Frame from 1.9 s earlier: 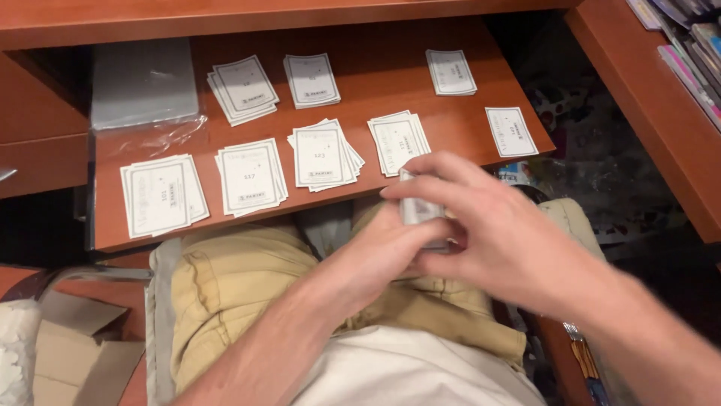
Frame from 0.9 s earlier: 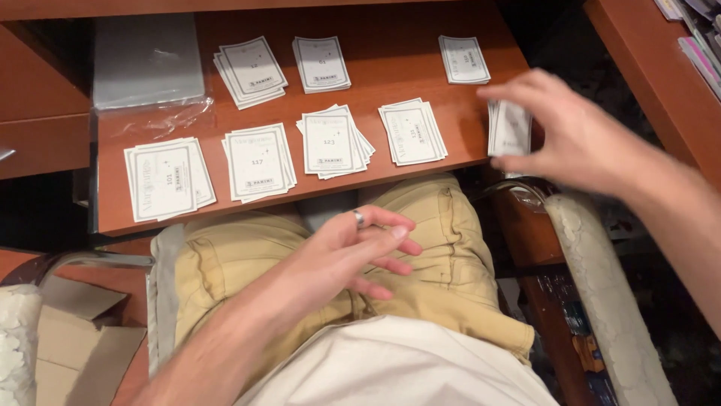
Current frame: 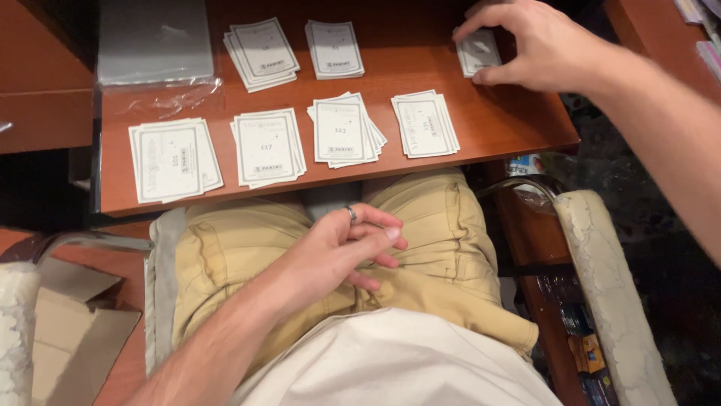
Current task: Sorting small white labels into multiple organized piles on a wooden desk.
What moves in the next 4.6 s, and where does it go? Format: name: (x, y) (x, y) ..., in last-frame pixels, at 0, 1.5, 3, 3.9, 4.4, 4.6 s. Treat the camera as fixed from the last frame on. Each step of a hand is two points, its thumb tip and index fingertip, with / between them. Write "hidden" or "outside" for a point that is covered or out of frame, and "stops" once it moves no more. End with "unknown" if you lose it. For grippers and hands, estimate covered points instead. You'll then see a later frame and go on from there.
stack of white cards numbered in the 130s: (425, 125) (315, 112) (339, 112) (321, 108) (319, 105) (317, 101)
left hand: (393, 231)/(398, 233) (326, 124)/(335, 114) (323, 121)/(300, 132) (302, 105)/(324, 110) (289, 104)/(303, 106) (303, 110)/(279, 98)
right hand: (474, 80)/(455, 41) (369, 120)/(385, 124) (409, 100)/(383, 92) (372, 110)/(354, 100) (379, 111)/(371, 90) (399, 95)/(393, 72)

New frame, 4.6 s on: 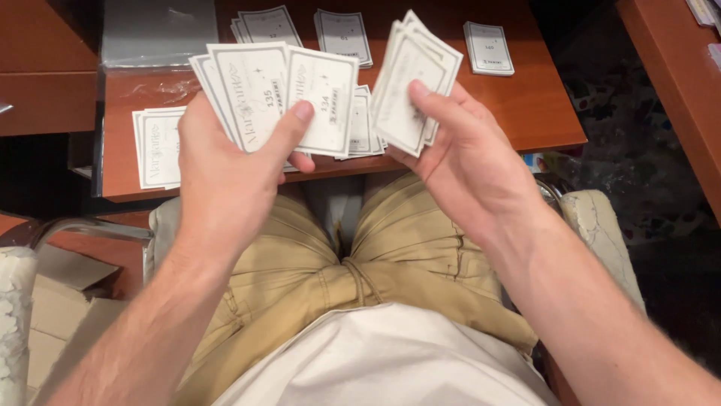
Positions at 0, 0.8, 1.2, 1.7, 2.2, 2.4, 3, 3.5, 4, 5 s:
stack of white cards numbered in the 130s: (321, 99) (342, 114) (338, 123) (360, 112) (352, 121) (346, 126) (331, 153) (355, 198) (479, 70) (440, 42)
left hand: (306, 109)/(282, 96) (311, 115)/(307, 117) (331, 147)/(297, 116) (310, 102)/(325, 100) (317, 114)/(338, 100) (310, 98)/(330, 107) (348, 151)/(335, 133) (388, 215)/(399, 202) (406, 196)/(420, 200) (371, 185)/(388, 194)
right hand: (403, 95)/(397, 72) (390, 112)/(390, 82) (379, 122)/(376, 90) (405, 102)/(409, 72) (378, 117)/(374, 84) (362, 129)/(351, 98) (328, 217)/(310, 74) (350, 252)/(315, 180) (453, 116)/(439, 64) (435, 70)/(416, 27)

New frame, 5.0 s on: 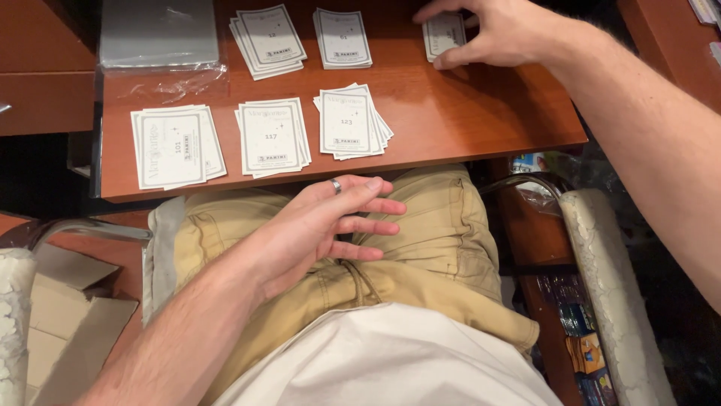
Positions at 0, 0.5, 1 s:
stack of white cards marked 123: (350, 121) (350, 121) (354, 203)
left hand: (378, 180)/(393, 190) (341, 141)/(378, 166) (380, 197)/(388, 188)
right hand: (439, 65)/(420, 21) (371, 122)/(363, 73) (338, 254)/(337, 177)

